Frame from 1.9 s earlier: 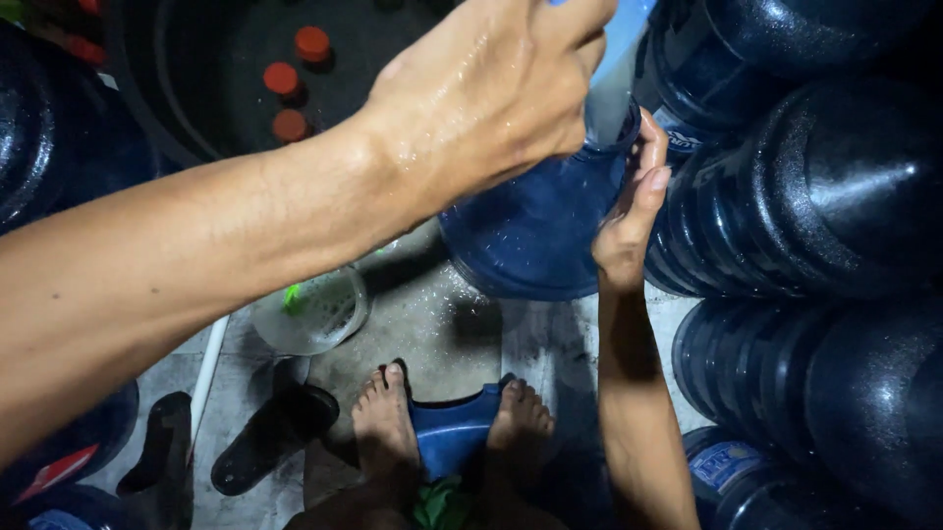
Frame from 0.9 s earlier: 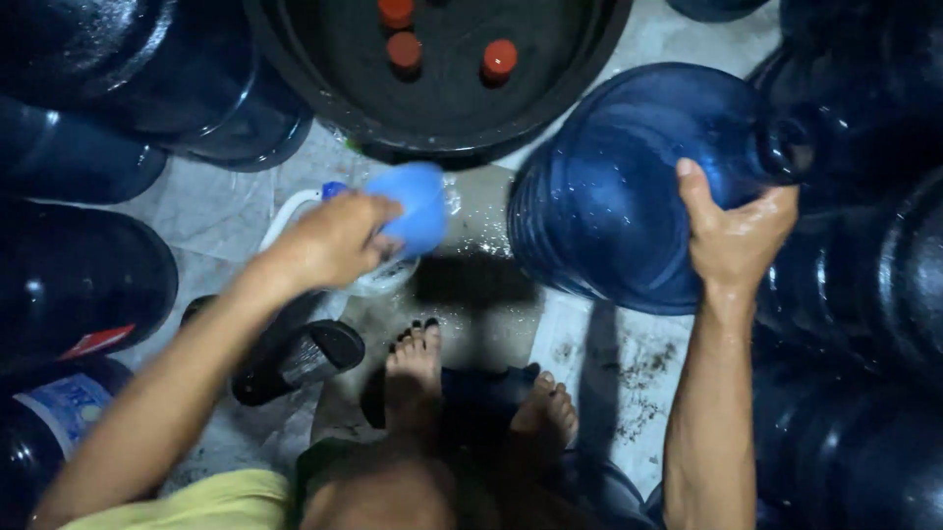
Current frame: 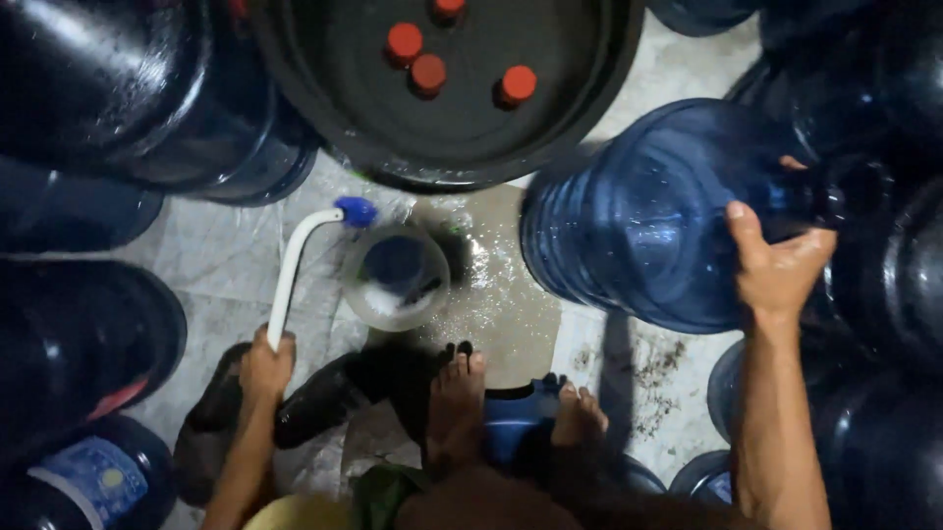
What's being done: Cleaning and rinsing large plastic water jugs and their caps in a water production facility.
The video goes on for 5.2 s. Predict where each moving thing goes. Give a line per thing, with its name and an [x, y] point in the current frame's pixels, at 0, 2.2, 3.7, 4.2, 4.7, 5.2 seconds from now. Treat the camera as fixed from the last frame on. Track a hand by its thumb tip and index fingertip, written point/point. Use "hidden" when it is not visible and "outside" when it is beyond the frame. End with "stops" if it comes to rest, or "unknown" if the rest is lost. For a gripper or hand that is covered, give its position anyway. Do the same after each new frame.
large blue water jug: [663, 213] [669, 219] [698, 193] [739, 221] [674, 227] [641, 240]
small light blue plastic cup: [395, 265] [395, 265] [456, 120] [741, 36] outside [850, 7]
long white-handled bottle brush: [290, 272] [939, 111] outside outside outside [915, 127]
right hand: [736, 211]/[782, 167] [864, 76]/[840, 135] [879, 79]/[835, 134] [911, 95]/[866, 131] [859, 103]/[869, 102] [780, 117]/[844, 109]

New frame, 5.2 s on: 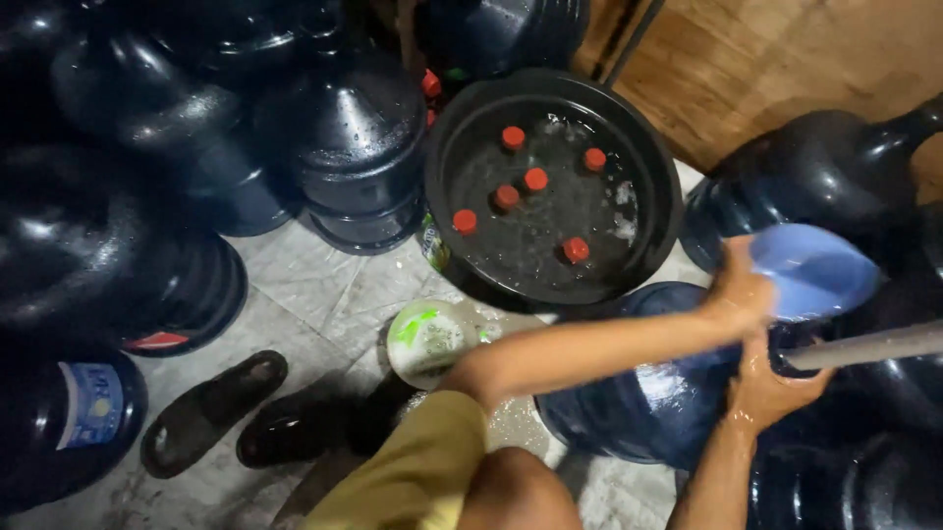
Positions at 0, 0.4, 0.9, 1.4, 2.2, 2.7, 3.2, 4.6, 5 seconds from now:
large blue water jug: [641, 383] [700, 390] [737, 406] [723, 427] [724, 428] [731, 427] [737, 429] [728, 409] [671, 372]
small light blue plastic cup: [810, 272] [521, 225] [672, 256] [866, 328] [576, 203] stops
long white-handled bottle brush: [840, 353] outside outside outside [858, 402] [843, 408] [815, 396] [831, 395] hidden
left hand: [761, 285]/[759, 248] [528, 247]/[515, 213] [706, 305]/[695, 283] [843, 366]/[882, 299] [767, 429]/[786, 362] [810, 439]/[824, 400] [809, 426]/[828, 394] [801, 421]/[808, 381] [781, 402]/[773, 364]
right hand: [762, 329]/[806, 339] [767, 375]/[797, 389] [885, 449]/[841, 385] [903, 408]/[900, 398] [913, 339]/[905, 343] [878, 346]/[868, 364] [893, 346]/[851, 357] [892, 344]/[872, 352] [881, 318]/[871, 312]

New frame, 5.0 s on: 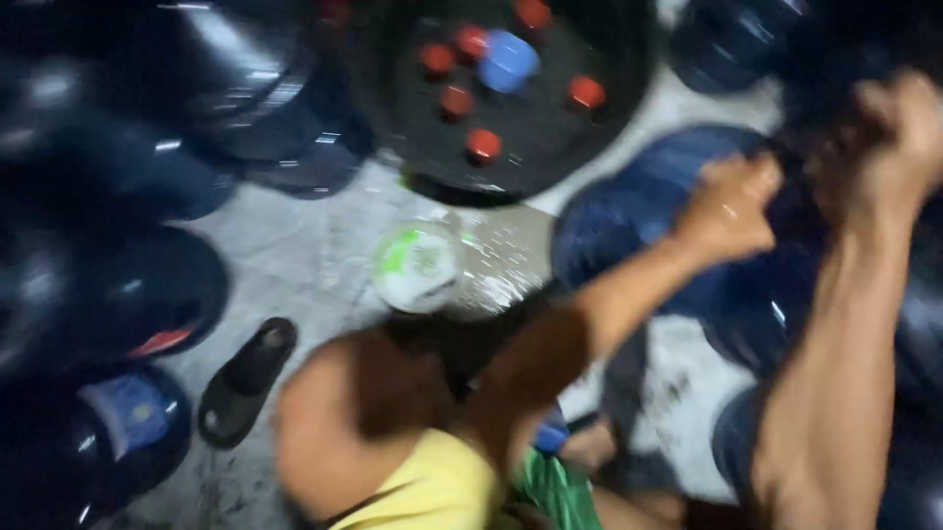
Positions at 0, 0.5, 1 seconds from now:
large blue water jug: [656, 228] [746, 275] [753, 276]
left hand: [775, 227]/[764, 189] [828, 275]/[826, 222] [827, 277]/[825, 230]
right hand: [886, 98]/[875, 95] [887, 173]/[868, 184] [910, 164]/[876, 192]

